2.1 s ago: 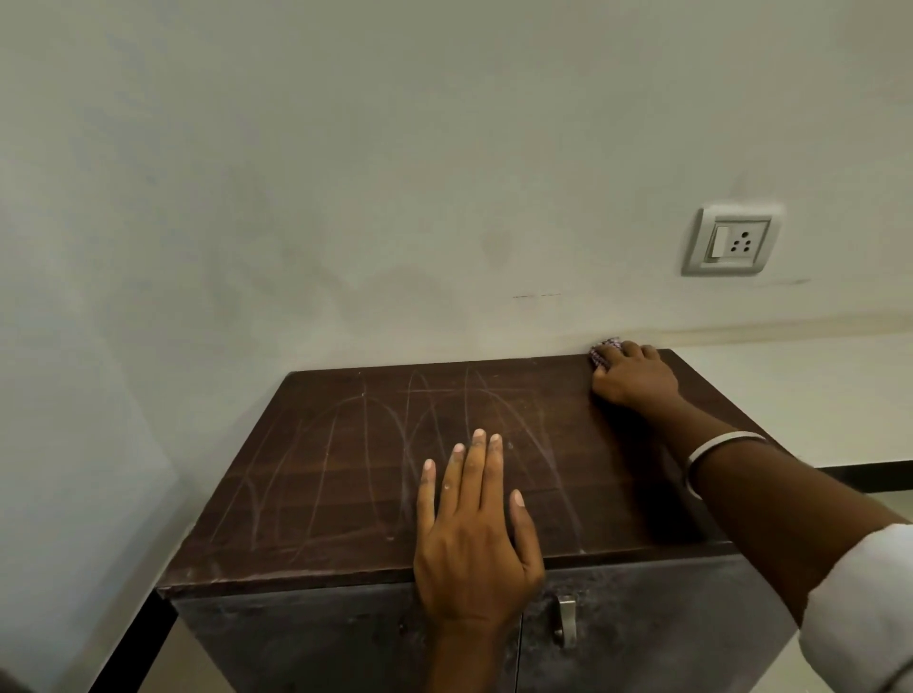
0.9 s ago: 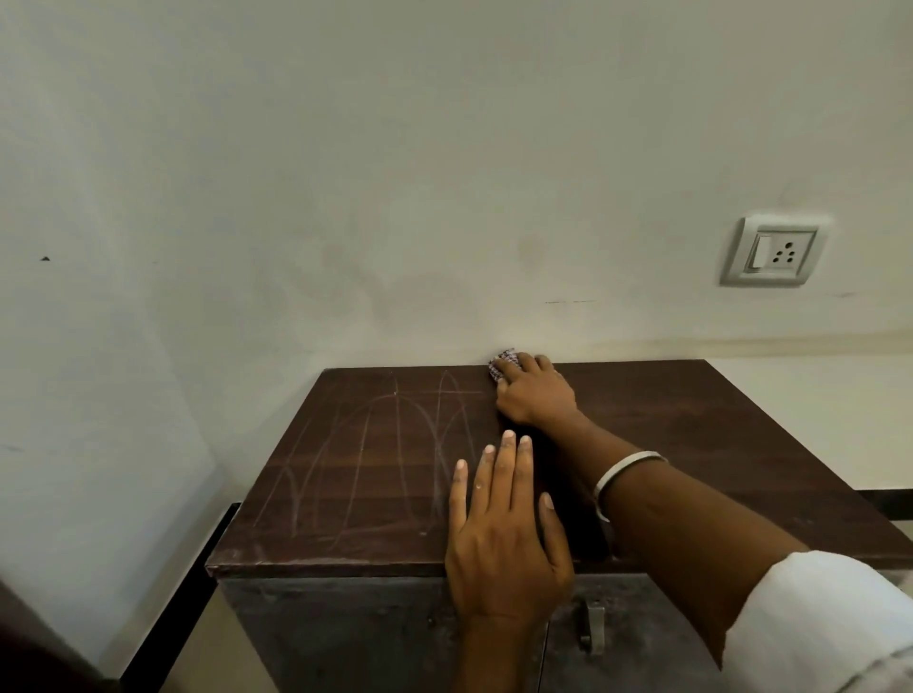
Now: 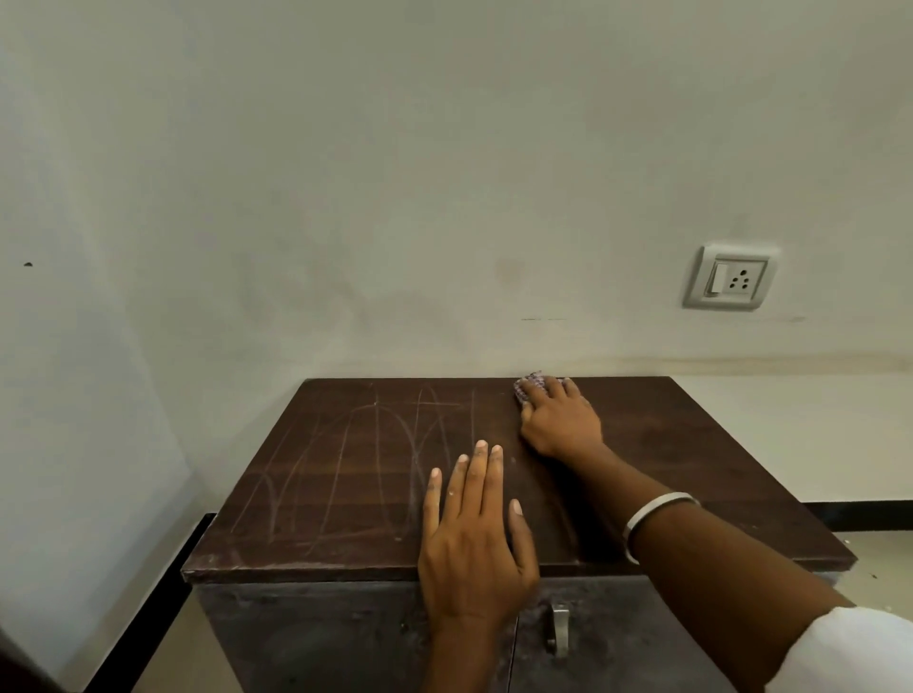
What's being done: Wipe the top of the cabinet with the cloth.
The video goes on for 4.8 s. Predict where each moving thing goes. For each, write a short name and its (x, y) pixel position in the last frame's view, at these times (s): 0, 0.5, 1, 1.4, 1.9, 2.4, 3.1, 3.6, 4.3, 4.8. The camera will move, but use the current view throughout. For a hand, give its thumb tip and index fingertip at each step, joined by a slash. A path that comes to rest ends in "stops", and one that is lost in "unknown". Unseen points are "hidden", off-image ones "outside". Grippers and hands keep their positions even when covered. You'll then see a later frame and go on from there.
checkered cloth: (534, 386) (544, 391) (605, 398) (520, 412) (608, 420) (504, 441) (527, 447) (620, 449) (606, 469) (533, 478)
left hand: (515, 508)/(496, 453) (516, 508)/(497, 455) (515, 507)/(495, 454) (513, 505)/(493, 456) (476, 508)/(462, 455) (399, 506)/(383, 462) stops
right hand: (524, 400)/(524, 375) (529, 408)/(531, 384) (596, 414)/(598, 389) (502, 432)/(504, 401) (599, 436)/(600, 406) (490, 464)/(489, 426) (507, 470)/(510, 432) (604, 467)/(606, 431) (595, 493)/(593, 450) (506, 507)/(510, 461)

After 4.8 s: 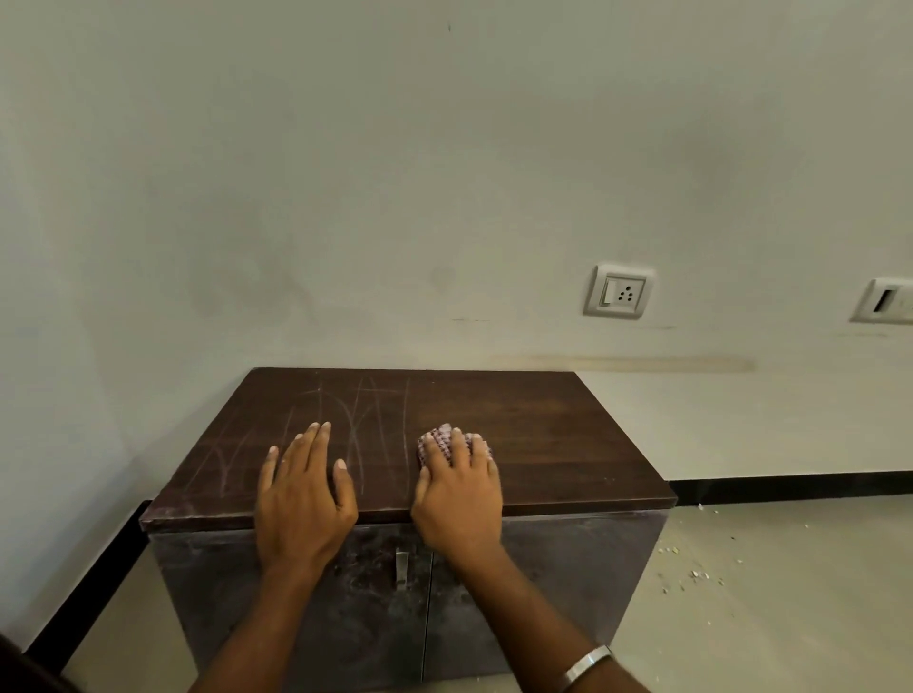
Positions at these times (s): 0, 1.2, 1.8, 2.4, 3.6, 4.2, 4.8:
checkered cloth: (448, 443) (361, 449) (387, 444) (443, 440) (366, 417) (423, 410) (347, 412)
left hand: (339, 463)/(322, 434) (260, 454)/(250, 419) stops
right hand: (424, 465)/(431, 431) (327, 472)/(344, 434) (354, 464)/(372, 428) (420, 456)/(435, 422) (343, 437)/(359, 402) (413, 424)/(432, 394) (337, 426)/(354, 393)

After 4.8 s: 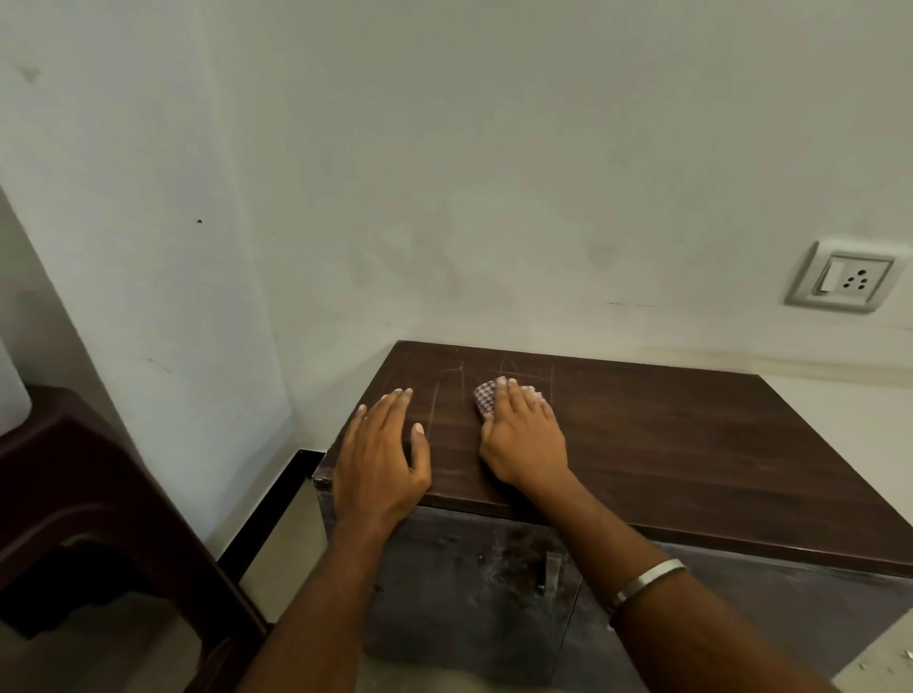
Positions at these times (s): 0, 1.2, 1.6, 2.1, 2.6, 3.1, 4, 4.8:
checkered cloth: (495, 396) (572, 377) (497, 373) (523, 366) (555, 362) (501, 363) (545, 356) (570, 355)
left hand: (418, 428)/(407, 393) (418, 427)/(403, 380) (417, 428)/(402, 378) (410, 429)/(396, 373) (410, 432)/(396, 374) (403, 439)/(381, 377) (407, 452)/(391, 394) (406, 452)/(392, 395)
right hand: (486, 410)/(502, 376) (561, 389)/(583, 363) (491, 386)/(504, 357) (515, 379)/(532, 354) (551, 372)/(565, 351) (499, 372)/(507, 347) (539, 366)/(553, 345) (565, 367)/(580, 347)

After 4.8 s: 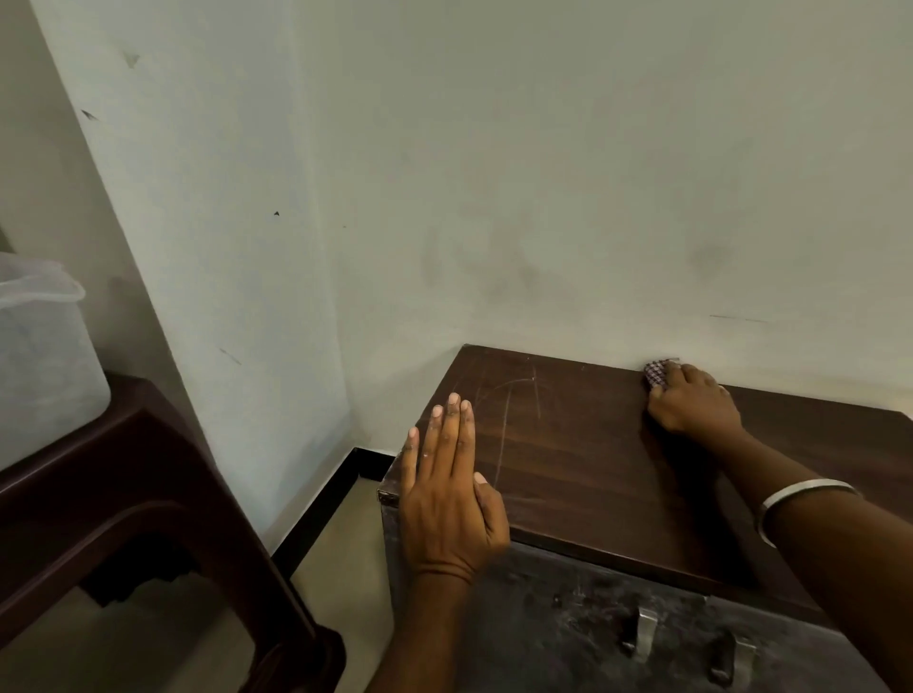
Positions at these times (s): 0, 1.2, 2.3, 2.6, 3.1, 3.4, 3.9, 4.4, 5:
checkered cloth: (660, 373) (560, 359) (591, 382) (582, 394) (510, 433) (549, 443) (432, 449) (383, 456) (430, 452)
left hand: (480, 473)/(465, 407) (478, 473)/(467, 410) (432, 457)/(417, 403) (425, 456)/(407, 405) (408, 446)/(413, 411) (400, 430)/(416, 415) (366, 429)/(407, 424) (350, 433)/(398, 430) (373, 436)/(419, 429)
right hand: (655, 386)/(671, 364) (559, 370)/(566, 345) (586, 393)/(601, 366) (569, 407)/(591, 376) (501, 450)/(517, 404) (526, 462)/(557, 417) (420, 474)/(440, 423) (355, 484)/(378, 426) (414, 476)/(423, 427)

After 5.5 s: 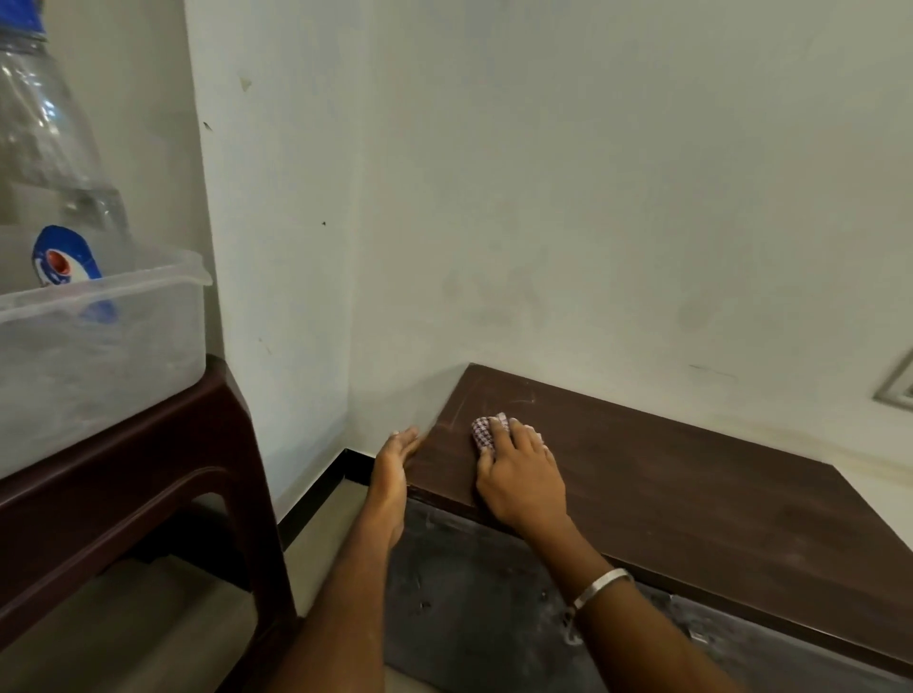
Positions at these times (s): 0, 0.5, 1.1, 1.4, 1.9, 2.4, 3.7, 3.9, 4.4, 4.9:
checkered cloth: (492, 432) (429, 411) (460, 400) (454, 398) (465, 392) (526, 394) (478, 372) (551, 382) (467, 360) (575, 392)
left hand: (398, 435)/(422, 430) (411, 438)/(434, 445) (426, 437)/(439, 445) (424, 440)/(445, 442) (428, 439)/(442, 442) (427, 438)/(441, 439) (422, 440)/(436, 438) (421, 437)/(434, 437) (418, 442)/(435, 437) (414, 444)/(433, 440)
right hand: (484, 446)/(495, 413) (420, 425)/(423, 400) (447, 413)/(454, 387) (449, 412)/(456, 385) (453, 404)/(459, 379) (517, 405)/(526, 384) (475, 383)/(481, 367) (544, 392)/(553, 379) (461, 371)/(462, 354) (568, 402)/(573, 383)

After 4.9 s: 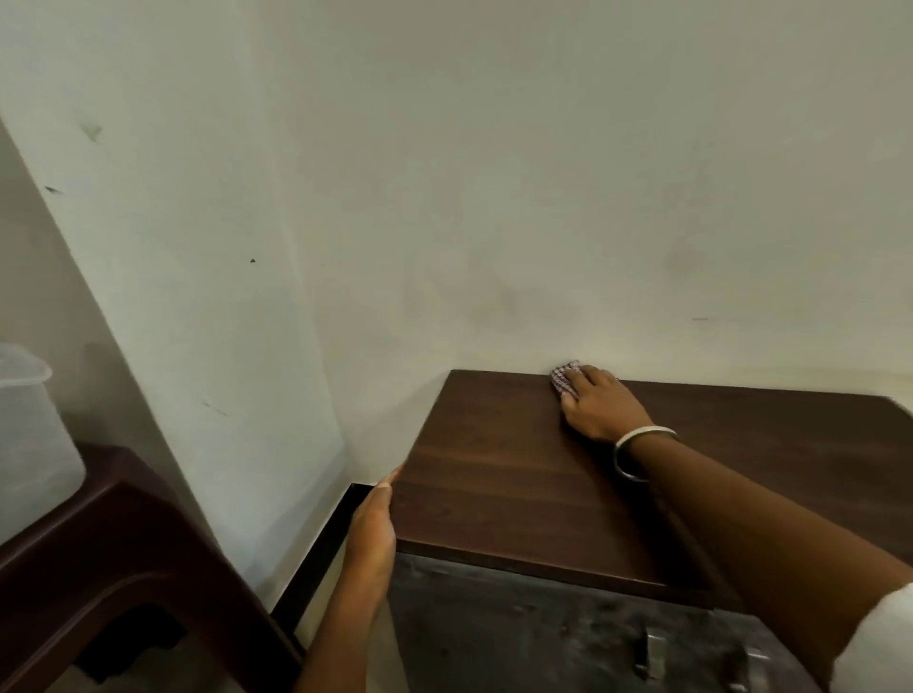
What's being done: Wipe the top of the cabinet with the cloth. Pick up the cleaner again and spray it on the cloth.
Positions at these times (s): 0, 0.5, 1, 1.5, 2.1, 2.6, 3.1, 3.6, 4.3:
checkered cloth: (569, 377) (853, 426) (838, 456) (599, 506) (383, 509) (270, 504) outside outside outside
left hand: (390, 482)/(414, 470) (395, 484)/(409, 476) (394, 481)/(408, 494) (374, 504)/(389, 528) (344, 531)/(340, 504) (294, 540)/(295, 477) outside outside outside
right hand: (563, 391)/(567, 367) (845, 445)/(848, 412) (820, 478)/(817, 438) (545, 558)/(575, 465) (377, 549)/(361, 473) (270, 495)/(230, 473) outside/(15, 190) outside outside

